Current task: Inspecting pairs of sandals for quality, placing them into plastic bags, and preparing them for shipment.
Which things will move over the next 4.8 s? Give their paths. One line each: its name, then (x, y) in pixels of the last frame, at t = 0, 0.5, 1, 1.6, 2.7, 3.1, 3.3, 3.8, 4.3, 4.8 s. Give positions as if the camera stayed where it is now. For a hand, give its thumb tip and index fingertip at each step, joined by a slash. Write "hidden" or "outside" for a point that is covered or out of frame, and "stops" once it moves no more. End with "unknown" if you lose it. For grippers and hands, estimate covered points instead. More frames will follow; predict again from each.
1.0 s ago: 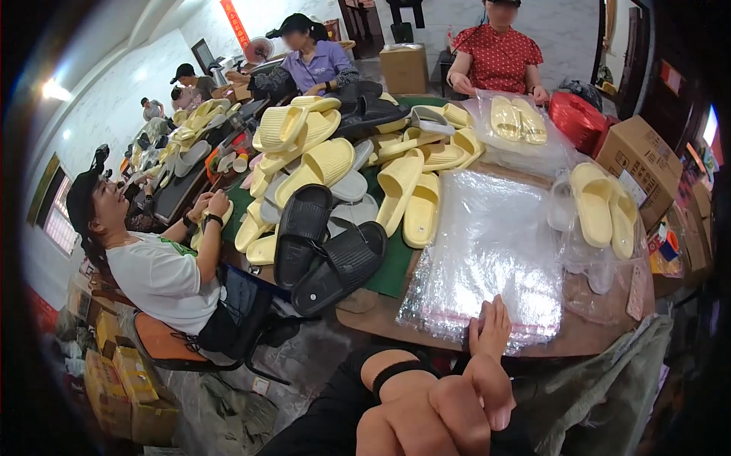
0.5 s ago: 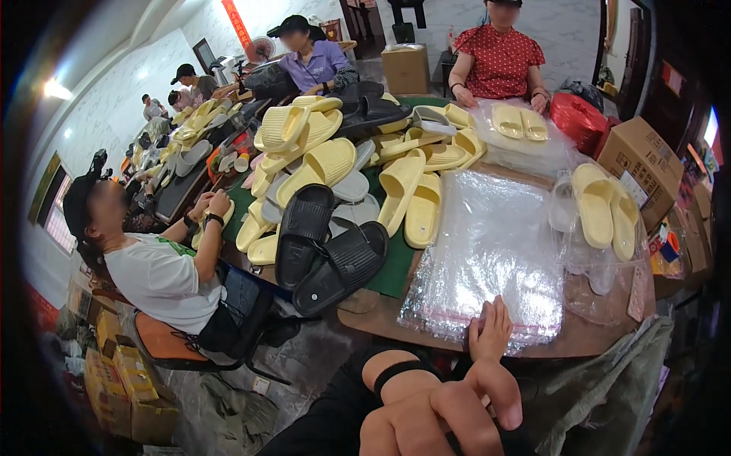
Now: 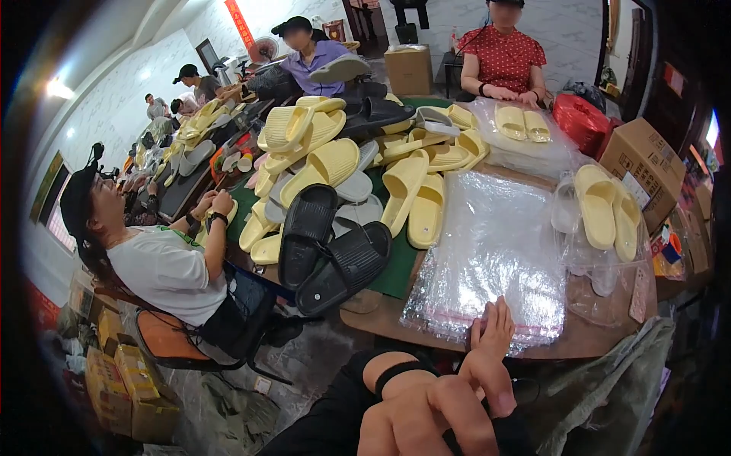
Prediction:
pair of black slide sandals: (327, 253) (327, 253) (327, 253) (328, 250) (494, 274) (494, 254) stops
left hand: outside outside (514, 394)/(548, 377) (346, 257)/(305, 240) (500, 278)/(489, 254) (510, 305)/(522, 286) (487, 339)/(498, 326) (465, 342)/(480, 325) (474, 342)/(489, 317) (478, 344)/(482, 324)
right hand: (479, 321)/(492, 304) (481, 320)/(493, 304) (479, 322)/(492, 306) (476, 322)/(488, 307) (469, 327)/(486, 305) (466, 330)/(484, 308) (466, 329)/(479, 311) (476, 331)/(480, 316) (495, 298)/(495, 278) (476, 258)/(483, 239)

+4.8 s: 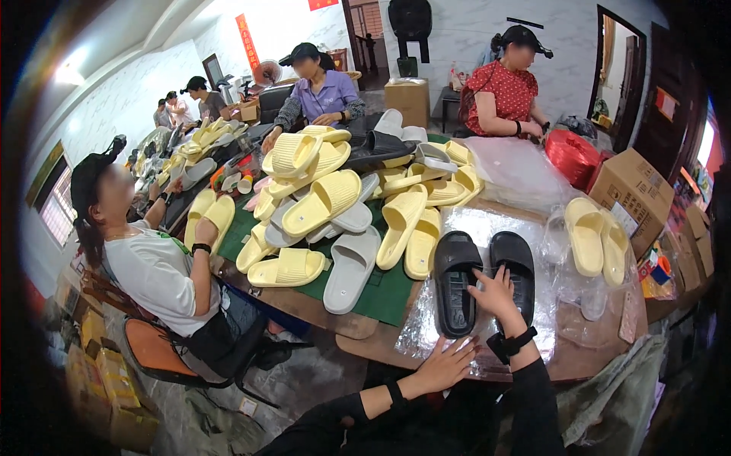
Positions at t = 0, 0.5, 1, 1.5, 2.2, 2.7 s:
pair of black slide sandals: (485, 284) (496, 274) (489, 329) (495, 367) (490, 382) (477, 379)
left hand: (470, 370)/(474, 351) (472, 372)/(481, 349) (473, 367)/(482, 337) (468, 351)/(469, 334) (483, 303)/(469, 295) (452, 314)/(469, 296)
right hand: (468, 289)/(475, 271) (490, 270)/(502, 260) (504, 362)/(504, 341) (515, 398)/(510, 375) (520, 417)/(511, 403) (503, 407)/(495, 386)

